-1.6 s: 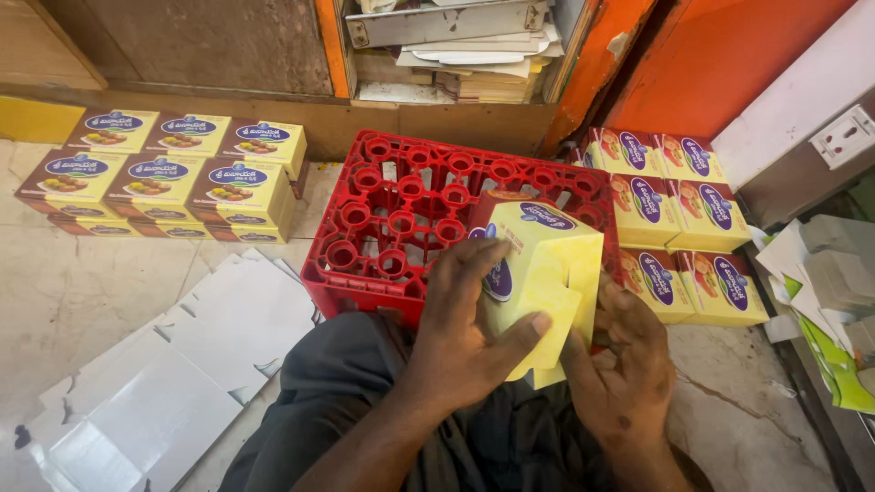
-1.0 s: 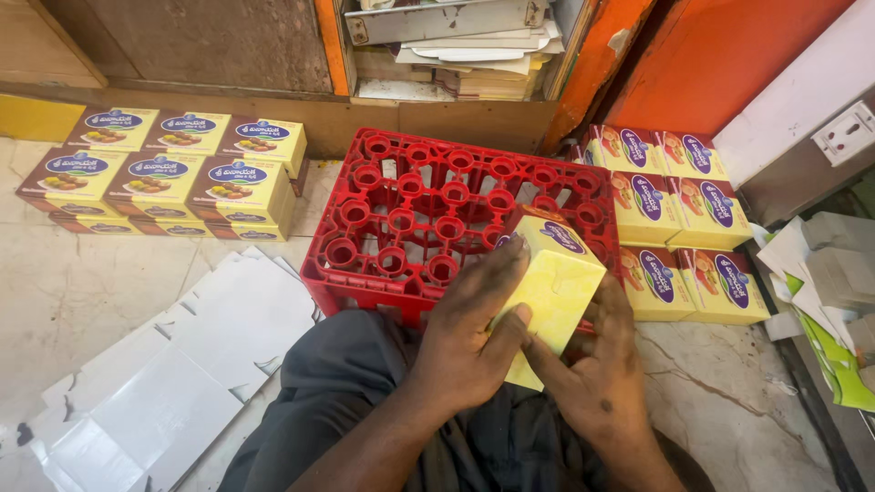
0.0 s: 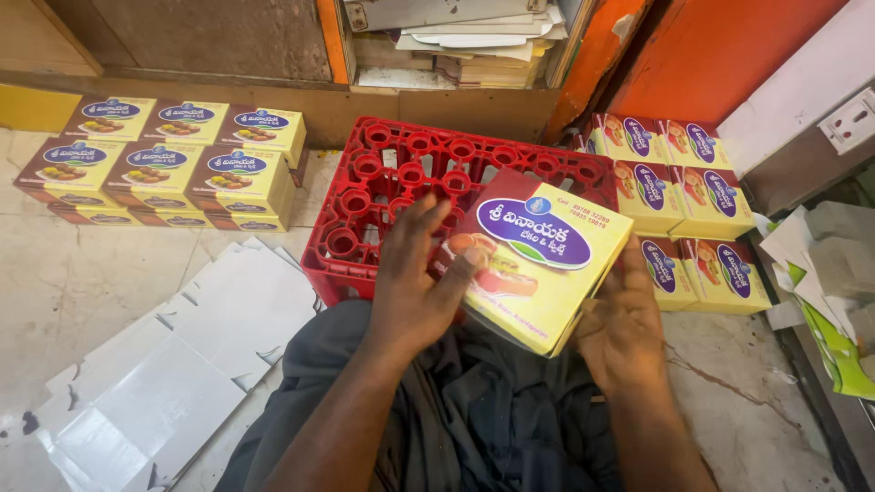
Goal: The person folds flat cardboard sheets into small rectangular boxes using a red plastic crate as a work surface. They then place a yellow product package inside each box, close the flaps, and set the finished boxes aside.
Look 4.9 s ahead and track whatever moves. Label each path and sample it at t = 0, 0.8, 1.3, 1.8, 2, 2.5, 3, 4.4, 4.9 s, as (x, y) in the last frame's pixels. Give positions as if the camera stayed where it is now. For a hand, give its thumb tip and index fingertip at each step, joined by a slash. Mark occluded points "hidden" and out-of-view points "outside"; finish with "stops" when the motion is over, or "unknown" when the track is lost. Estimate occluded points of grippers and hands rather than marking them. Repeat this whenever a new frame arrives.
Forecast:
yellow and maroon printed sweet box: (533, 260) (532, 252) (538, 277) (554, 295) (552, 299) (566, 294) (529, 251) (703, 246) (720, 252)
left hand: (476, 257)/(445, 210) (484, 276)/(479, 256) (491, 282)/(487, 239) (497, 293)/(501, 262) (504, 287)/(498, 261) (521, 335)/(536, 277) (502, 284)/(491, 268) (497, 276)/(487, 248) (512, 277)/(506, 245)
right hand: (604, 287)/(618, 232) (600, 267)/(588, 246) (630, 260)/(595, 248) (650, 257)/(607, 246) (648, 253)/(604, 247) (656, 253)/(611, 245) (604, 267)/(594, 250) (687, 274)/(726, 268) (684, 279)/(718, 270)

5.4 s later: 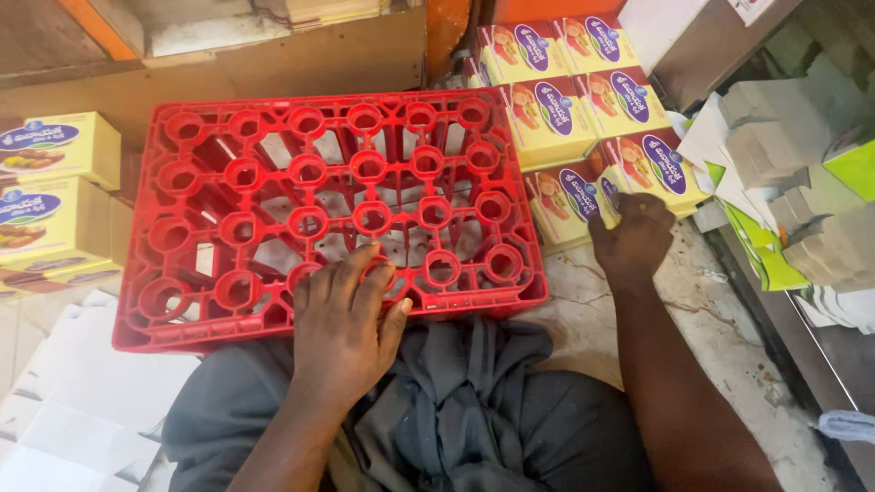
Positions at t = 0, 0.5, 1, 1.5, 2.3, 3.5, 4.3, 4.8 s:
yellow and maroon printed sweet box: (654, 172) (637, 184) stops
left hand: (405, 302)/(385, 267) (396, 317)/(375, 280) (200, 368)/(129, 278) (182, 315)/(110, 237) (328, 217)/(270, 154) (322, 295)/(284, 258) outside outside
right hand: (587, 224)/(617, 197) (534, 243)/(535, 215) (466, 283)/(476, 266) (376, 303)/(390, 277) (397, 299)/(413, 259) (328, 369)/(331, 292) (348, 397)/(349, 335) (360, 422)/(357, 360)

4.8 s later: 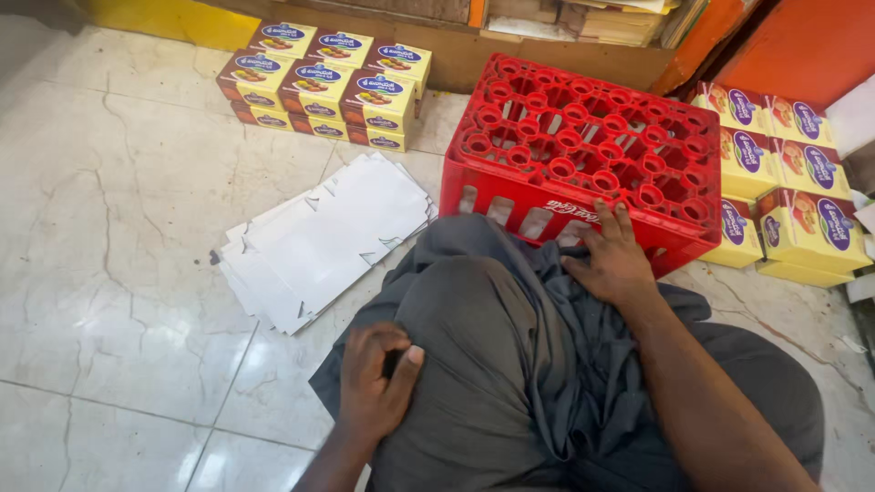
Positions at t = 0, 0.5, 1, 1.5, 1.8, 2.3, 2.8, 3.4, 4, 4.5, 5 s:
flat white die-cut cardboard sheet: (328, 241) (328, 241) (322, 232) (325, 213) (515, 15) (633, 100) (635, 93) (644, 85) (655, 78) (657, 84) (656, 90)
left hand: (417, 344)/(405, 344) (405, 240)/(391, 232) (417, 234)/(401, 231) (368, 200)/(373, 185) (484, 76)/(494, 62) (587, 193)/(594, 170) (605, 194)/(592, 192) (604, 173)/(596, 165) (602, 195)/(606, 163) (598, 186)/(598, 160) (582, 197)/(595, 166)
right hand: (565, 265)/(577, 228) (585, 236)/(596, 225) (598, 217)/(606, 211) (598, 219)/(605, 207) (645, 202)/(664, 188) (660, 212)/(676, 175) (642, 212)/(645, 194) (613, 198)/(618, 178) (597, 201)/(624, 148) (631, 215)/(673, 165) (638, 214)/(661, 171)

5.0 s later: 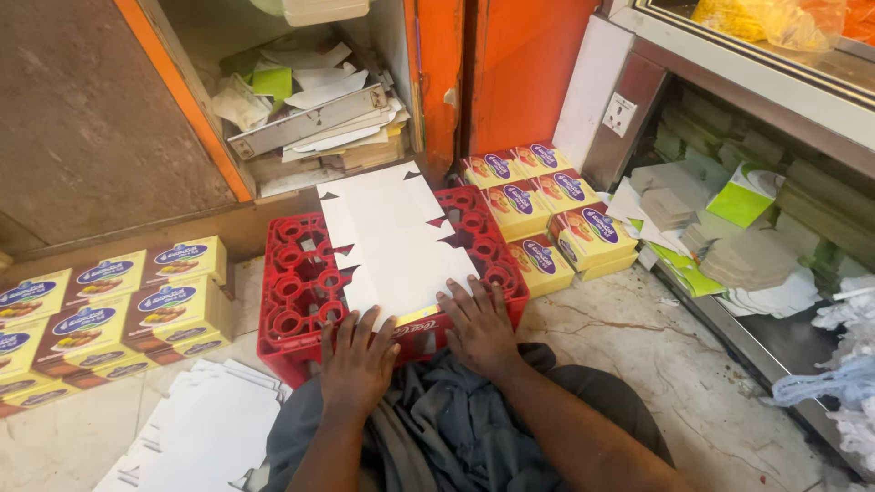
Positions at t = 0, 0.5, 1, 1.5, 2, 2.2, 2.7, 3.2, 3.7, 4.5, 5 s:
flat white die-cut cardboard sheet: (396, 243) (391, 249) (392, 253) (388, 261) (349, 268) (327, 273) (330, 268) (325, 290) (330, 290) stops
left hand: (395, 347)/(389, 317) (386, 351)/(372, 317) (388, 354)/(370, 321) (395, 341)/(370, 329) (398, 341)/(374, 334) (387, 307)/(372, 309) (388, 303)/(370, 286) (390, 304)/(382, 308) (396, 300)/(381, 299) (375, 309)/(357, 287) (377, 307)/(359, 286)
right hand: (448, 332)/(442, 293) (451, 332)/(440, 299) (451, 336)/(442, 303) (436, 345)/(441, 313) (417, 348)/(418, 312) (404, 323)/(408, 302) (415, 331)/(417, 297) (427, 293)/(425, 287) (393, 342)/(403, 287) (379, 370)/(382, 301) (408, 348)/(414, 292)

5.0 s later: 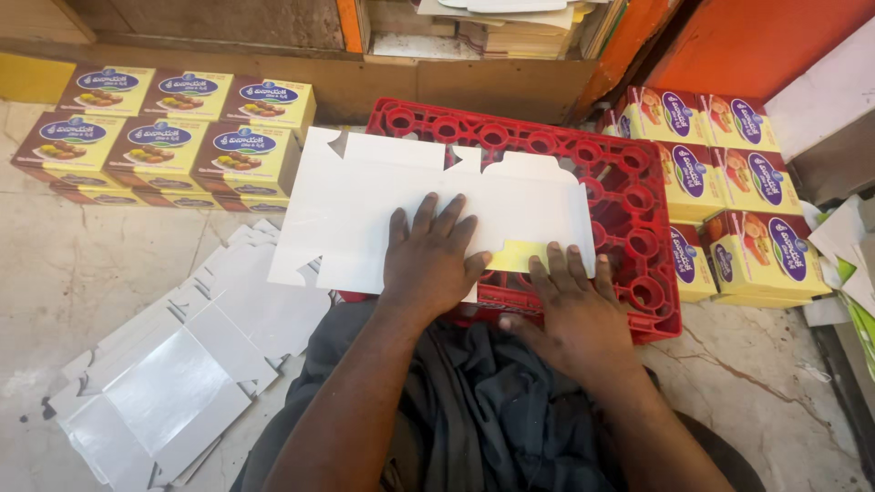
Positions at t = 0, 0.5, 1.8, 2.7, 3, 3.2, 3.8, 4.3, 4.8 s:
flat white die-cut cardboard sheet: (435, 219) (443, 212) (443, 213) (478, 219) (489, 215) stops
left hand: (483, 256)/(468, 219) (470, 324)/(465, 264) (457, 254)/(437, 211) (461, 278)/(459, 235) (445, 302)/(449, 273) (447, 283)/(457, 274) (455, 242)/(462, 220) (509, 262)/(493, 215) (451, 244)/(430, 200)
right hand: (505, 323)/(536, 254) (498, 320)/(519, 254) (474, 321)/(484, 261) (482, 318)/(504, 259) (496, 309)/(515, 253) (495, 307)/(515, 254) (494, 310)/(514, 256) (485, 318)/(510, 253) (493, 312)/(513, 253)

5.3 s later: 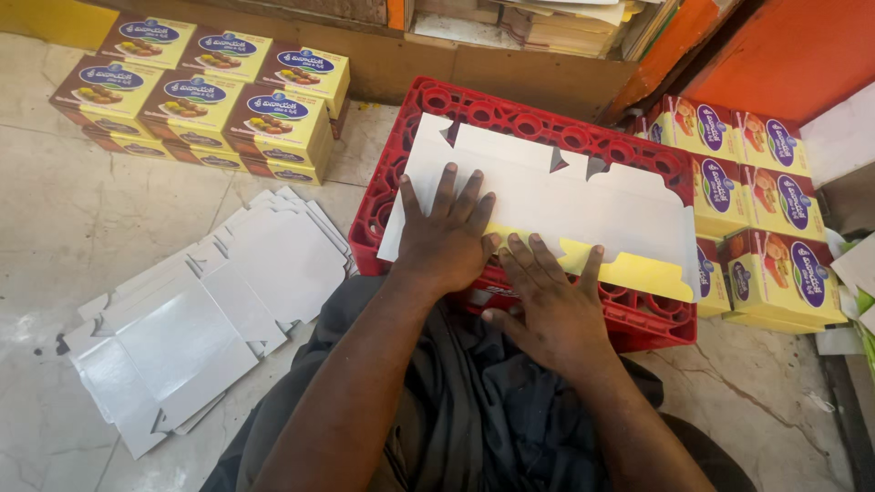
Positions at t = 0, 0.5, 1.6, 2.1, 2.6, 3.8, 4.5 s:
flat white die-cut cardboard sheet: (539, 208) (567, 214) (584, 208) (589, 207) (592, 209) (544, 242) (562, 228)
left hand: (495, 239)/(488, 195) (472, 232)/(468, 193) (463, 254)/(457, 249) (469, 236)/(460, 223) (465, 232)/(465, 232) (507, 275)/(492, 230) (480, 269)/(474, 220)
right hand: (487, 316)/(507, 251) (482, 325)/(522, 251) (494, 311)/(518, 245) (495, 309)/(524, 244) (503, 298)/(529, 244) (574, 264)/(582, 272) (561, 275)/(593, 239)

